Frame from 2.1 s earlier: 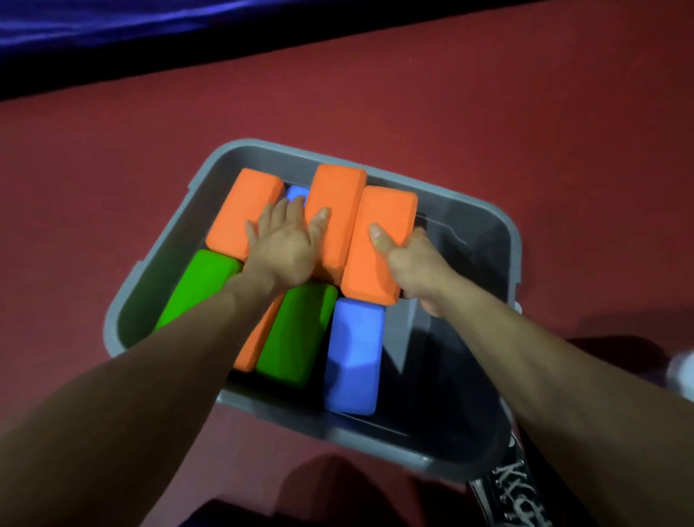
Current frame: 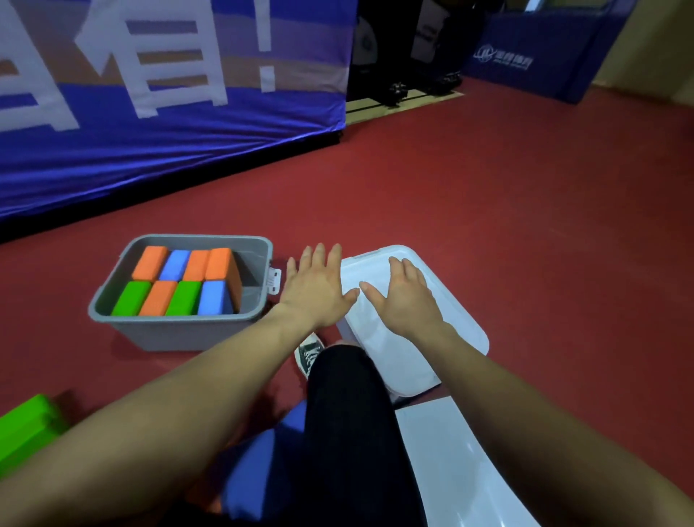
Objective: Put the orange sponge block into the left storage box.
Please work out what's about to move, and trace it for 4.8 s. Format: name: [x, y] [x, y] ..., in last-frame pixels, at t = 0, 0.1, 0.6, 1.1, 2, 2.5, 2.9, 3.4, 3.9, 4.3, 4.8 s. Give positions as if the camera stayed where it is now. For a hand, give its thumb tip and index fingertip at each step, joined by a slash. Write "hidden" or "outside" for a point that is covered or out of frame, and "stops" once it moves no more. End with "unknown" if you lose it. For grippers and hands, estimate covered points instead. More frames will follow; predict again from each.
white plastic box lid: [461, 467] [461, 467] [461, 467] [461, 467] [470, 468] [512, 439] [618, 393] [501, 232] [248, 184] [115, 188] [58, 194]
left hand: [358, 286]/[334, 242] [370, 285]/[348, 242] [463, 376]/[465, 339] [475, 432]/[487, 399] [452, 480]/[465, 451] [495, 459]/[514, 417] [530, 422]/[533, 351] [387, 272]/[365, 224] [149, 236]/[124, 216] outside outside
right hand: [365, 281]/[394, 257] [381, 278]/[410, 256] [462, 360]/[485, 358] [496, 441]/[525, 460] outside [547, 509]/[537, 518] [636, 482]/[657, 505] [544, 324]/[560, 328] [278, 225]/[287, 223] [154, 216]/[160, 208] [155, 227]/[138, 209]

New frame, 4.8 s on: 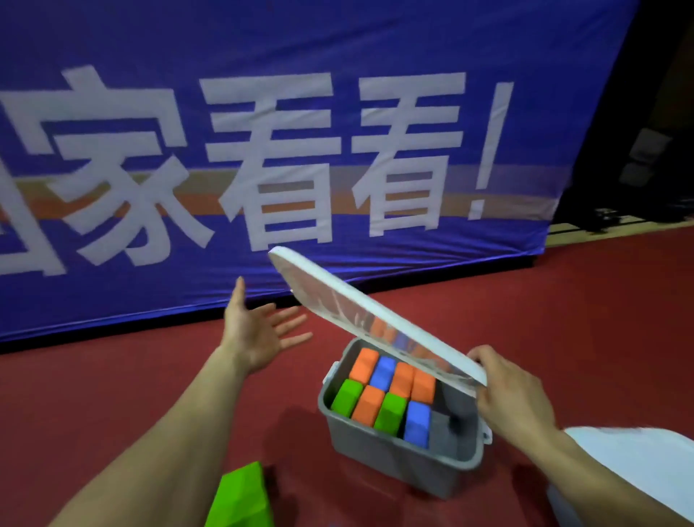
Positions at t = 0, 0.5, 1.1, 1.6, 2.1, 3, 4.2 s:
white plastic box lid: [374, 321] [397, 340] [395, 351] [398, 379] [402, 396] [384, 436] [385, 439]
left hand: [248, 279]/[280, 306] [283, 277]/[295, 298] [300, 344]/[302, 327] [317, 363]/[310, 365] [323, 393]/[322, 401] [302, 474]/[298, 480] [303, 432]/[297, 441]
right hand: [480, 384]/[469, 364] [526, 411]/[499, 369] [513, 378]/[530, 401] [475, 402]/[472, 393] [472, 426]/[475, 426] [466, 454]/[466, 454] [463, 434]/[471, 445]

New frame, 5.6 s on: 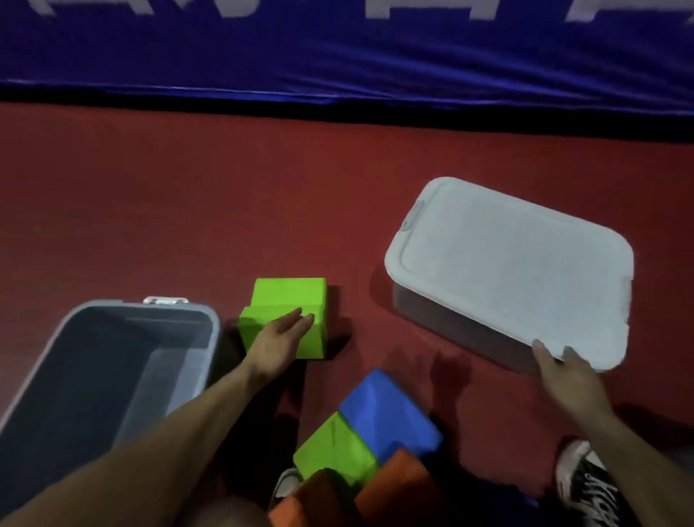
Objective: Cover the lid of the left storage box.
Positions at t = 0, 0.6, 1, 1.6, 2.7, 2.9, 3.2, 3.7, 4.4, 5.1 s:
green sponge block: [334, 451] [334, 451] [334, 451] [346, 455] [372, 437] [365, 437] [366, 457] [282, 443] [18, 395] outside
orange sponge block: [399, 489] [399, 489] [399, 489] [393, 505] [408, 468] [409, 456] [423, 469] [384, 398] [107, 333] [136, 483]
left hand: [322, 321]/[312, 313] outside/[229, 418] [365, 396]/[350, 375] [357, 408]/[341, 405] [398, 433]/[360, 406] [394, 421]/[369, 421] [378, 447]/[372, 458] [262, 431]/[281, 423] outside/[1, 381] outside
right hand: [535, 342]/[552, 364] [471, 492]/[503, 469] [474, 441]/[500, 443] [407, 440]/[419, 461] [401, 442]/[439, 437] [399, 442]/[443, 420] [403, 482]/[493, 435] [301, 433]/[398, 355] [29, 343]/[82, 286] [71, 503]/[104, 446]

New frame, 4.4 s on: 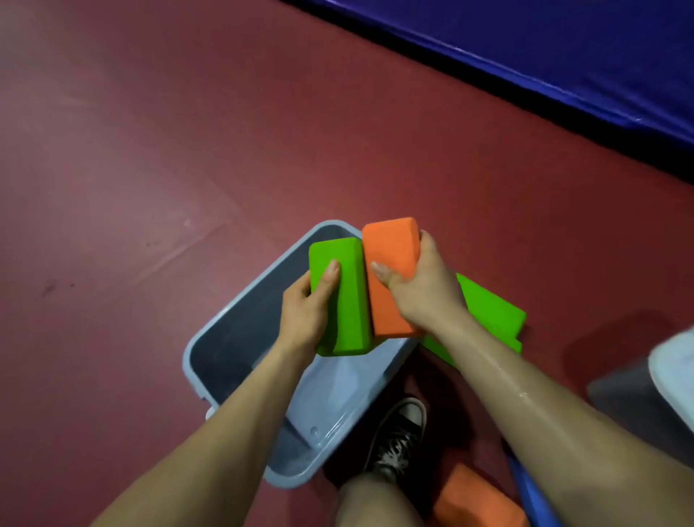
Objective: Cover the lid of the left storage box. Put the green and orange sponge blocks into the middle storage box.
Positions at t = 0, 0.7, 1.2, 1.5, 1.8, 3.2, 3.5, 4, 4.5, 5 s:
green sponge block: [340, 296] [277, 405] [289, 420] [288, 414] [283, 415] [294, 442] [293, 436] stops
orange sponge block: [393, 276] [307, 382] [296, 386] [304, 371] [318, 383] [309, 404] [303, 396] [325, 400] stops
left hand: [338, 264]/[346, 282] [268, 381]/[244, 367] [266, 403]/[246, 386] [271, 393]/[254, 375] [319, 375]/[310, 354] [279, 380]/[273, 396] [283, 363]/[274, 374] [324, 341]/[306, 338] [331, 343]/[310, 339] [474, 296]/[451, 279]
right hand: [374, 263]/[415, 233] [286, 374]/[310, 344] [283, 387]/[305, 350] [300, 384]/[327, 364] [352, 377]/[374, 360] [306, 415]/[308, 369] [300, 416]/[318, 370] [341, 388]/[365, 349] [379, 381]/[400, 352] [487, 342]/[510, 328]

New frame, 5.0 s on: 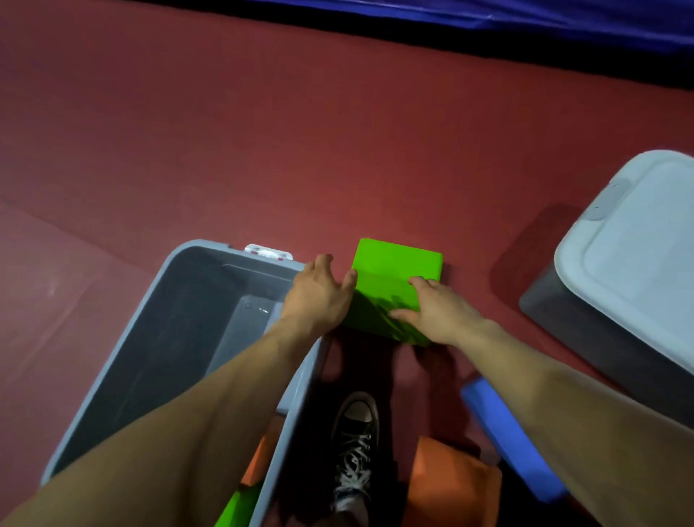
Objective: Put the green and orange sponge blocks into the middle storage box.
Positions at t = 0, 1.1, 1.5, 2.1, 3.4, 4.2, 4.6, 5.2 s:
green sponge block: [388, 305] [394, 284] [394, 272] [427, 256] outside [69, 399] [71, 413] [59, 414]
green sponge block: [398, 262] [398, 262] [373, 238] [439, 295] hidden outside outside outside
left hand: [351, 270]/[327, 258] [363, 213]/[351, 232] [376, 224]/[369, 245] [412, 227]/[394, 244] unknown
right hand: [389, 312]/[413, 283] [434, 271]/[437, 285] [439, 253]/[445, 275] [481, 235]/[467, 256] outside [25, 404]/[55, 379] [12, 418]/[68, 396] [13, 417]/[55, 411]

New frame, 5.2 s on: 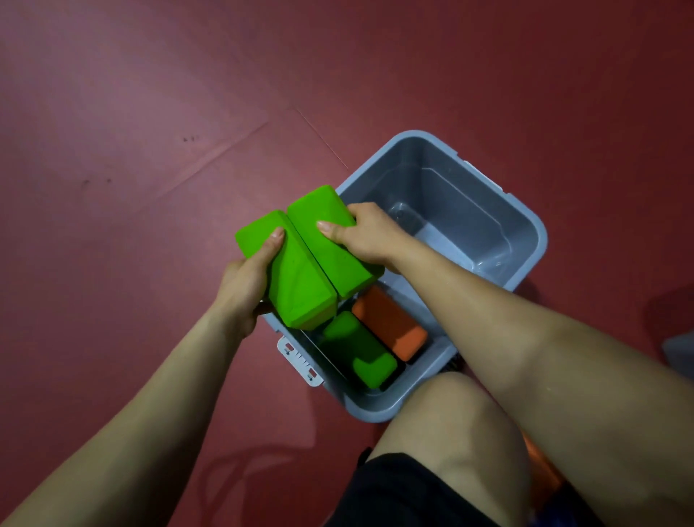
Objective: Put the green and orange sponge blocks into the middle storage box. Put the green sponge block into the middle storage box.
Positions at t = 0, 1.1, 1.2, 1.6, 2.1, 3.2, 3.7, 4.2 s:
green sponge block: [334, 239] [325, 277] [330, 270] [337, 271] stops
green sponge block: [286, 269] [295, 309] [302, 301] [306, 285] [312, 299] stops
blue sponge block: [598, 411] [598, 411] [598, 411] [598, 411] [598, 411] [597, 428] [588, 452] [584, 454]
orange sponge block: [542, 473] [542, 473] [542, 473] [542, 473] [542, 473] [540, 484] [536, 483] [532, 482]
left hand: [285, 231]/[288, 249] [301, 280]/[268, 290] [308, 275]/[270, 286] [345, 284]/[290, 275] outside/[646, 290] [571, 424]/[533, 401] unknown
right hand: [317, 225]/[328, 234] [325, 272]/[341, 250] [335, 273]/[353, 251] [397, 289]/[415, 255] outside [641, 428]/[656, 429] [629, 447]/[634, 445] [628, 458]/[640, 463]

